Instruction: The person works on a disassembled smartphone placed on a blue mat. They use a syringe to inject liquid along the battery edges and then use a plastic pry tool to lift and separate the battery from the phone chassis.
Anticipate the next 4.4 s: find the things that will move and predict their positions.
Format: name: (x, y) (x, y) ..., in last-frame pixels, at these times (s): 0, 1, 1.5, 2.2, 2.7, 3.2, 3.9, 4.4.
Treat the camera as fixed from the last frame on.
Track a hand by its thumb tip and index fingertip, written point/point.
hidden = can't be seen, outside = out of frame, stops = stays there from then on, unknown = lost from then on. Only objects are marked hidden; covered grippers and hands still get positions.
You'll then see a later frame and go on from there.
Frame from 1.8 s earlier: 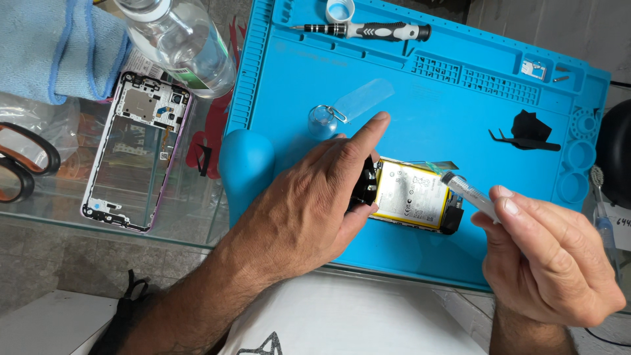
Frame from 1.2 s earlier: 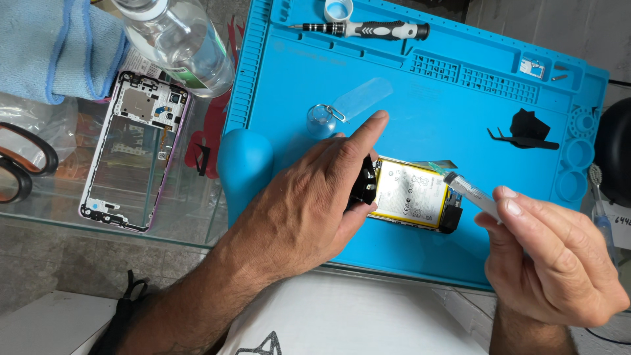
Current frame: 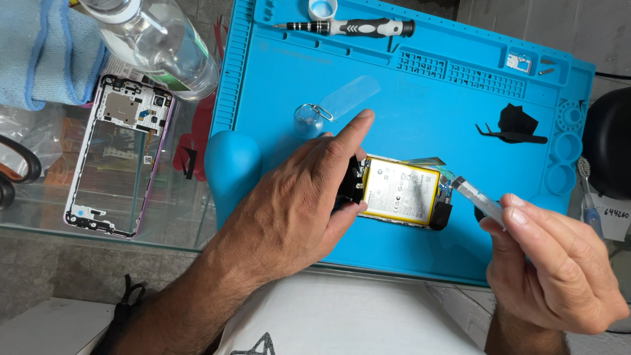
clear syringe with green needle hub: (485, 204) (501, 209) (502, 209) (506, 209) (541, 220) (505, 116) outside outside
left hand: (362, 209)/(364, 115) (362, 208)/(365, 117) (363, 210)/(366, 117) (363, 209)/(367, 119) (363, 213)/(368, 120) (125, 165)/(7, 88) outside (135, 44)/outside
right hand: (490, 212)/(511, 214) (506, 222)/(530, 221) (510, 219)/(535, 218) (516, 218)/(538, 217) (561, 246)/(582, 236) (507, 187)/(507, 164) outside outside

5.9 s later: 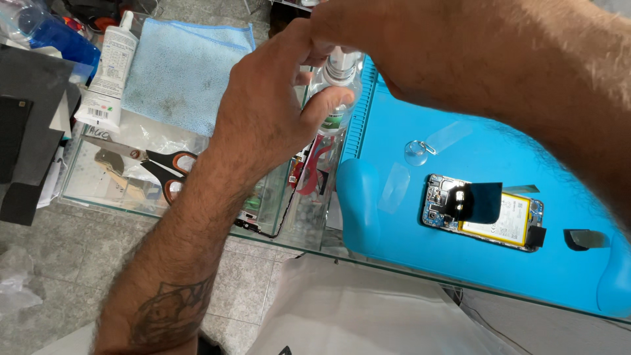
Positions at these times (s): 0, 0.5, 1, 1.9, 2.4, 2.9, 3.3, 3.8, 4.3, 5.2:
clear syringe with green needle hub: (343, 57) (346, 47) (463, 148) (610, 276) (593, 232) (576, 227) (573, 226) (574, 227) (574, 230) (618, 249)
left hand: (350, 95)/(336, 37) (358, 103)/(332, 33) (366, 172)/(325, 125) (476, 218)/(502, 154) (471, 219)/(488, 150) (471, 220)/(483, 151) stops
right hand: (383, 55)/(353, 39) (349, 64)/(333, 32) unknown

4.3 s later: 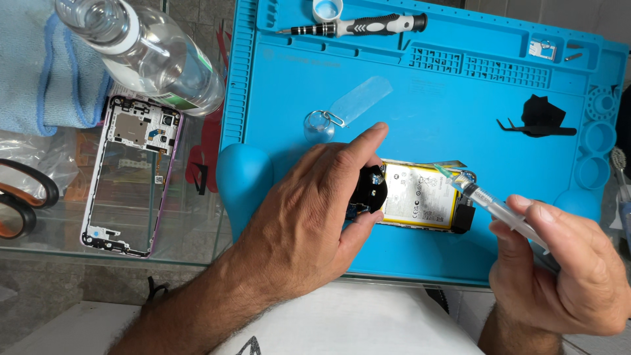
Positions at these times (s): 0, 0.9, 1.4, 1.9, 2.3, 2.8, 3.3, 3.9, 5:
clear syringe with green needle hub: (501, 212) (550, 227) (535, 221) (534, 220) (534, 219) (537, 222) (552, 253) (477, 267) (487, 269)
right hand: (502, 218)/(533, 215) (559, 240)/(609, 234) (547, 230)/(585, 230) (543, 227)/(581, 230) (544, 230)/(582, 228) (550, 234)/(593, 231) (562, 271)/(606, 259) (486, 284)/(518, 269) (496, 284)/(532, 274)

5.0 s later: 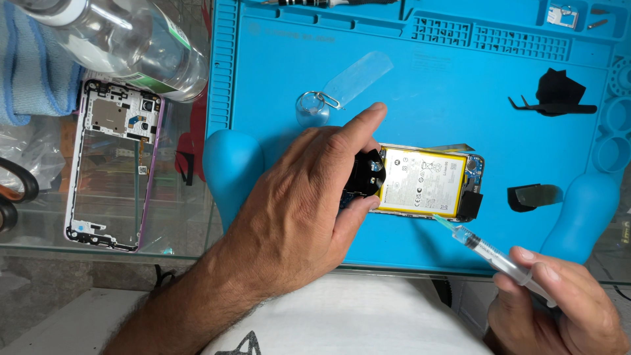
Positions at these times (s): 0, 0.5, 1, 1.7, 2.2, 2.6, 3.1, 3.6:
clear syringe with green needle hub: (495, 258) (512, 261) (511, 260) (510, 261) (509, 261) (511, 261) (515, 261) (556, 266)
right hand: (504, 274)/(544, 264) (521, 275)/(565, 275) (523, 272)/(567, 272) (523, 273)/(561, 273) (523, 271)/(558, 273) (523, 273)/(559, 271) (527, 276)/(570, 276) (573, 282)/(603, 269)

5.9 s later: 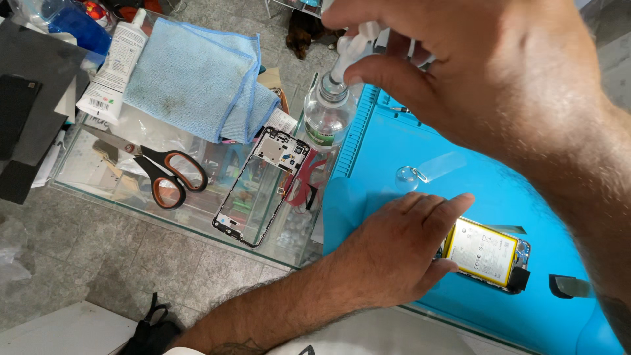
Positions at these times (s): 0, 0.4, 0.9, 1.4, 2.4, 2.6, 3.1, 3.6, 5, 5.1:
clear syringe with green needle hub: (350, 54) (336, 83) stops
opened smartphone with yellow-edged battery: (466, 248) (466, 248) (466, 248) (473, 246) (468, 248) (467, 254) (481, 254) (483, 252) (499, 262) (500, 263)
left hand: (450, 266)/(465, 198) (451, 268)/(462, 195) (438, 271)/(476, 178) (448, 265)/(467, 190) (437, 269)/(466, 194) (436, 264)/(472, 206) (442, 250)/(487, 210) (447, 245)/(489, 208) (456, 255)/(490, 215) (457, 254)/(490, 214)
right hand: (363, 67)/(351, 11) (439, 143)/(430, 113) (515, 319)/(549, 241) (530, 300)/(534, 240) (517, 302)/(537, 250) (509, 305)/(528, 240) (510, 294)/(560, 267) (511, 292)/(563, 278) (546, 317)/(620, 318) (545, 316)/(620, 317)

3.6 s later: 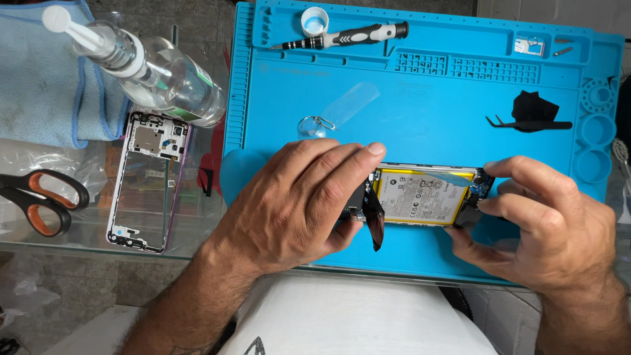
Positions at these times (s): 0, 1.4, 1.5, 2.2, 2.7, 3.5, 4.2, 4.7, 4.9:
opened smartphone with yellow-edged battery: (408, 195) (421, 204) (422, 205) (426, 202) (416, 197) (396, 223) (393, 228) (390, 227) (387, 233)
left hand: (355, 202)/(372, 152) (364, 212)/(360, 166) (363, 211)/(360, 165) (357, 203)/(354, 167) (349, 211)/(362, 163) (361, 243)/(408, 188) (376, 273)/(420, 209) (368, 267)/(407, 203) (365, 272)/(385, 195)
right hand: (454, 227)/(500, 202) (485, 249)/(557, 238) (485, 248)/(557, 237) (487, 241)/(558, 235) (459, 239)/(515, 223) (442, 260)/(495, 246) (438, 256)/(493, 241) (438, 255)/(494, 229) (445, 265)/(494, 237)

